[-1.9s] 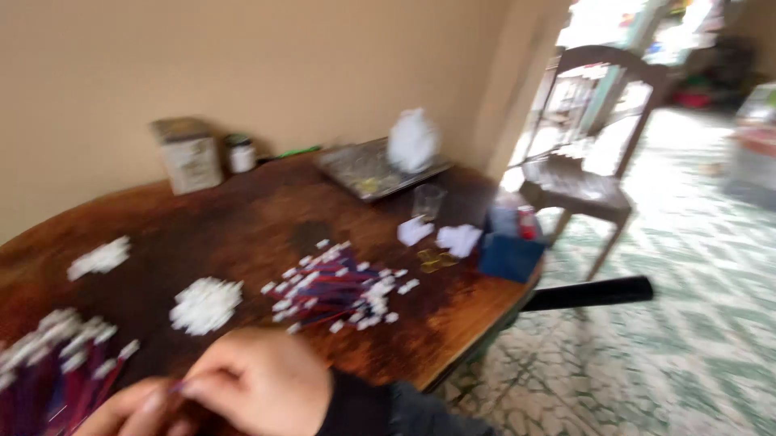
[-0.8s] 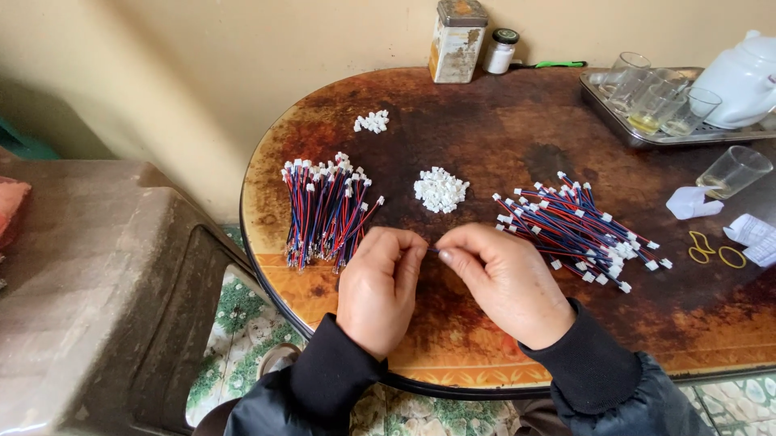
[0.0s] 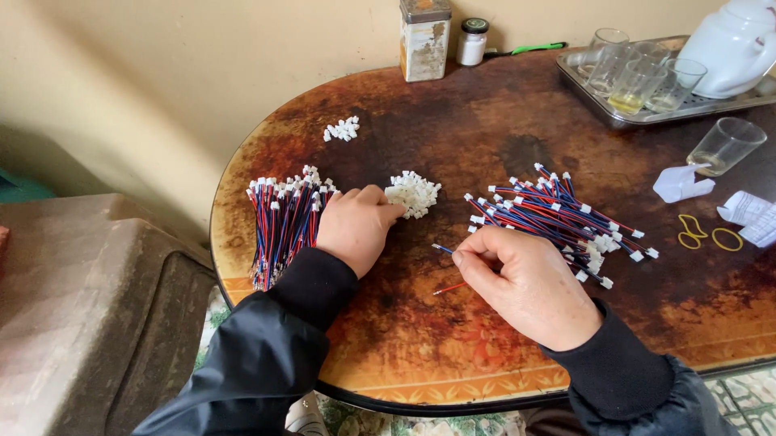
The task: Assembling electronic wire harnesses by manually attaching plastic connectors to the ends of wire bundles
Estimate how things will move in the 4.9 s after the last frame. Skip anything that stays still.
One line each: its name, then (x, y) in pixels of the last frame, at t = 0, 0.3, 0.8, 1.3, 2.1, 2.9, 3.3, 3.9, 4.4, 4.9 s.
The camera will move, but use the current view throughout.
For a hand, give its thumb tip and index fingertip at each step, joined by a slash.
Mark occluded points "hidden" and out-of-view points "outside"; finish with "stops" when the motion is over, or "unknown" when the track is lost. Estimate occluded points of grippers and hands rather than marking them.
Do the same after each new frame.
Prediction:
red and blue wire pair: (458, 266) (461, 268) (440, 274) (422, 282) (414, 279) (413, 284) (409, 285) (412, 286) stops
small white plastic connector: hidden (390, 233) (388, 248) (385, 266) (395, 267) stops
left hand: (391, 221)/(399, 213) (377, 229)/(385, 226) (394, 240)/(394, 233) (397, 273)/(397, 258) (389, 267)/(399, 271) (376, 261)/(389, 257) (379, 263)/(394, 263) stops
right hand: (464, 260)/(461, 266) (466, 261)/(464, 266) (444, 266)/(443, 274) (427, 277)/(424, 284) (418, 274)/(417, 277) (416, 280)/(417, 286) (413, 276)/(412, 284) (415, 276)/(417, 287) stops

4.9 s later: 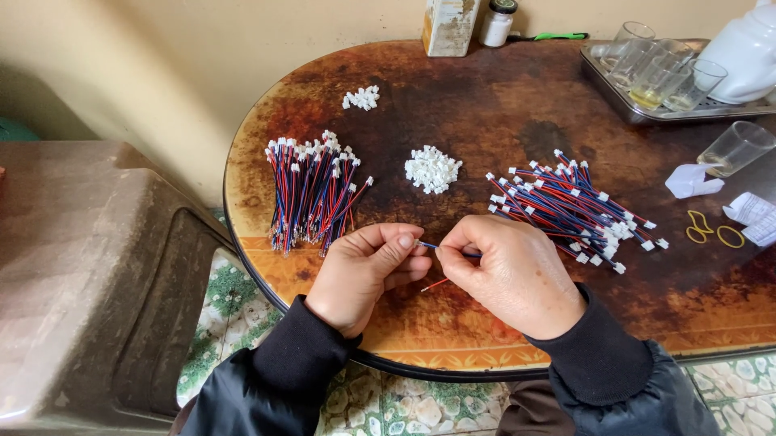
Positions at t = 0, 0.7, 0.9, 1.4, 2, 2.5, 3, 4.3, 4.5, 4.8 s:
small white plastic connector: (416, 242) (415, 242) (411, 240) (422, 241) (419, 239) (412, 238) (415, 238) (430, 245) stops
left hand: (410, 235)/(419, 233) (408, 233)/(420, 235) (403, 230)/(415, 231) (419, 240)/(424, 243) (415, 238)/(422, 238) (404, 232)/(414, 230) (405, 232)/(414, 231) (429, 244)/(433, 244) stops

